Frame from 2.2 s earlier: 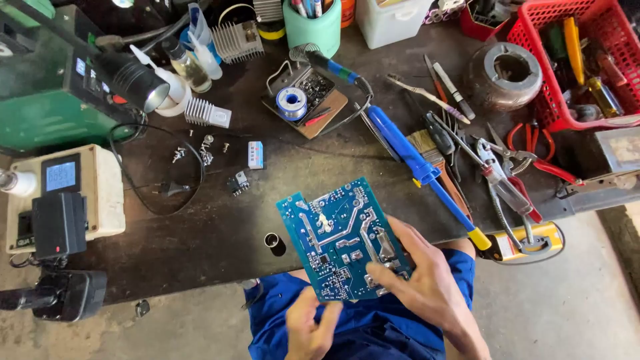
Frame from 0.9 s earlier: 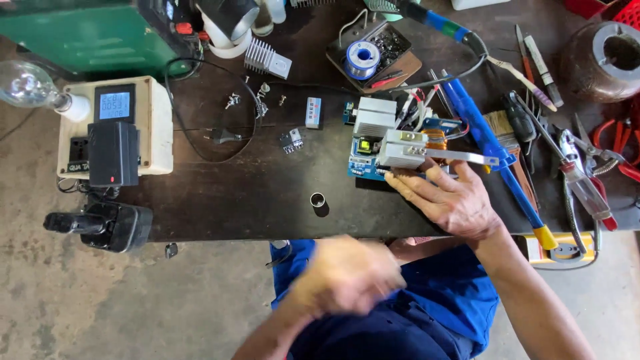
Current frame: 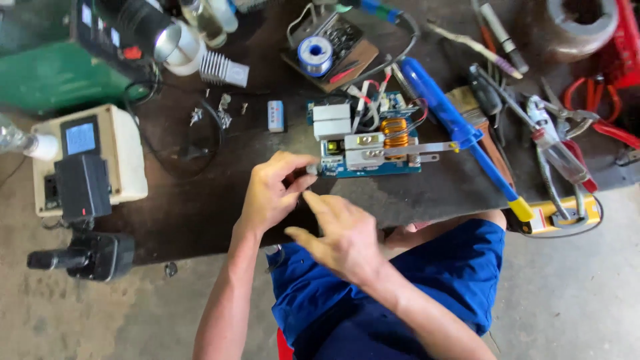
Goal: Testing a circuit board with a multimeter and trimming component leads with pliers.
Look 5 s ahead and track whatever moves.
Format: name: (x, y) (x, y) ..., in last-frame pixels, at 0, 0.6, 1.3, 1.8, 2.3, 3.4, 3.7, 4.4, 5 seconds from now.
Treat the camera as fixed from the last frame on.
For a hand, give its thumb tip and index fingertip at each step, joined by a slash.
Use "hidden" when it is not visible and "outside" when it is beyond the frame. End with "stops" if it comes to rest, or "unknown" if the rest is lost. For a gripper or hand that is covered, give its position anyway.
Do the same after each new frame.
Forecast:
black three-legged transistor: (314, 170) (282, 195) hidden hidden (308, 189) stops
black three-legged transistor: (308, 171) hidden hidden hidden (298, 191) stops
analog multimeter: hidden hidden hidden hidden hidden (326, 304) (229, 225) (217, 199) (217, 199)
red-tipped test probe: hidden hidden hidden hidden hidden (455, 303) (382, 274) (360, 249) (345, 246)
black-tipped test probe: hidden hidden hidden hidden hidden (444, 298) (371, 273) (353, 252) (339, 248)
left hand: (317, 174)/(317, 161) (285, 203)/(275, 185) (313, 223)/(318, 204) (311, 194)/(306, 182) (422, 229)/(417, 237) (327, 336)/(325, 298) (246, 248)/(217, 241) (232, 231)/(237, 223) (165, 160)/(153, 112)
right hand: (296, 226)/(307, 196) (277, 220)/(283, 200) (24, 41)/(3, 12) (315, 248)/(320, 247) (421, 215)/(433, 214) (453, 326)/(445, 327) (376, 302)/(366, 301) (353, 277)/(346, 268) (352, 267)/(333, 259)

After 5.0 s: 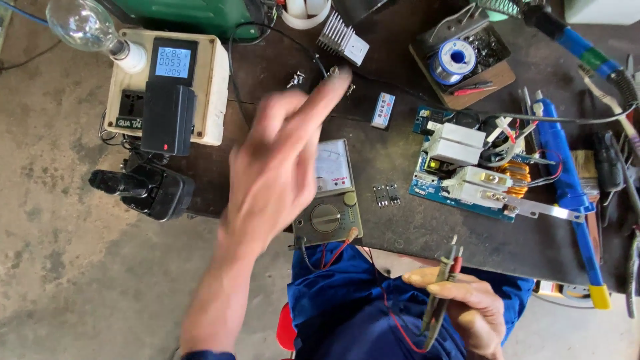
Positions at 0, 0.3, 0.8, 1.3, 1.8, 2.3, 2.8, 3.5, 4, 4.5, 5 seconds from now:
red-tipped test probe: (449, 282) (444, 284) (441, 283) (439, 260) (468, 245) (450, 232) stops
black-tipped test probe: (440, 281) (434, 282) (430, 281) (425, 252) (351, 261) (371, 244) (382, 231) (375, 219) stops
black desk lamp: hidden hidden (322, 14) (328, 28) stops
left hand: (305, 132)/(337, 82) (320, 24)/outside (300, 78)/(362, 21) (423, 272)/(441, 260) (365, 256)/(363, 248) (386, 239)/(384, 228) (394, 226)/(394, 215) (389, 218)/(393, 209) (394, 215)/(392, 211) stops
right hand: (453, 307)/(429, 290) (429, 304)/(422, 285) (425, 320)/(424, 284) (432, 273)/(432, 264) (457, 242)/(453, 234) (433, 223)/(435, 217) stops

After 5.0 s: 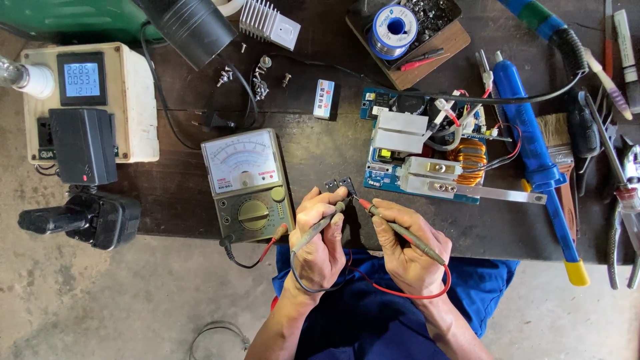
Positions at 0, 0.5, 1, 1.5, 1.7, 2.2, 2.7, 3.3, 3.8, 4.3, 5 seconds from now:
right hand: (377, 218)/(380, 214) (377, 219)/(381, 217) (374, 224)/(378, 218) (373, 222)/(377, 217) (372, 222)/(377, 216) (372, 222)/(376, 216) (367, 227)/(371, 219) (366, 225)/(369, 221) (374, 223)/(378, 219) stops

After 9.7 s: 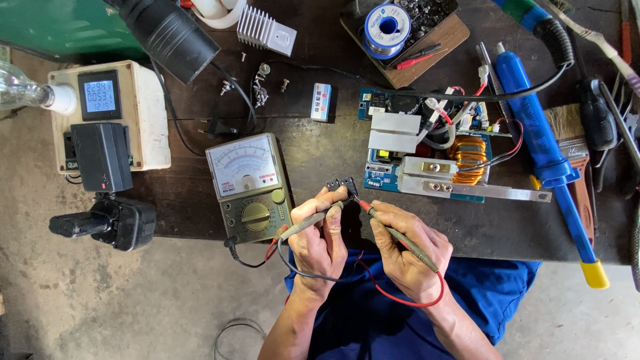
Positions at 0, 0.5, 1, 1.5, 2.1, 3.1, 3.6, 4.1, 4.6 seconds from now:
black three-legged transistor: (334, 185) (334, 185) (334, 185) (334, 185) (334, 185) (335, 191) (338, 195) stops
red-tipped test probe: (398, 235) (392, 241) (391, 240) (391, 240) (396, 237) (381, 243) (386, 236) stops
black-tipped test probe: (311, 221) (310, 221) (310, 221) (311, 220) (310, 221) (290, 227) (291, 228) (286, 223) (286, 221)
left hand: (335, 210)/(330, 205) (334, 211)/(329, 205) (335, 211)/(330, 205) (335, 210)/(330, 204) (335, 211)/(331, 203) (309, 219)/(309, 210) (310, 223)/(311, 214) (308, 218)/(308, 210) (308, 215)/(309, 209)
right hand: (373, 223)/(377, 217) (366, 227)/(370, 222) (365, 227)/(369, 222) (366, 228)/(370, 222) (372, 223)/(377, 219) (358, 230)/(363, 224) (361, 224)/(367, 221) stops

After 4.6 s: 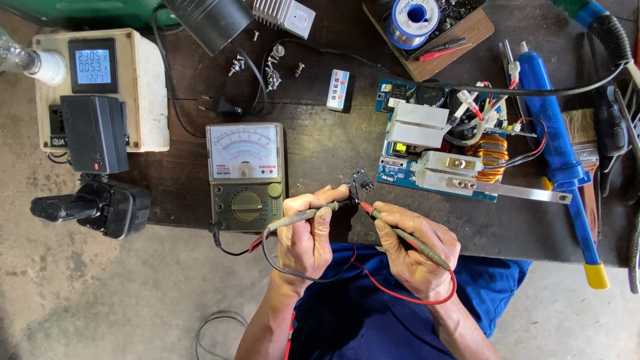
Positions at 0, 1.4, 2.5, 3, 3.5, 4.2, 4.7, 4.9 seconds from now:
black-tipped test probe: (301, 216) (305, 211) (307, 211) (306, 210) (306, 210) (305, 210) (312, 210) (312, 209)

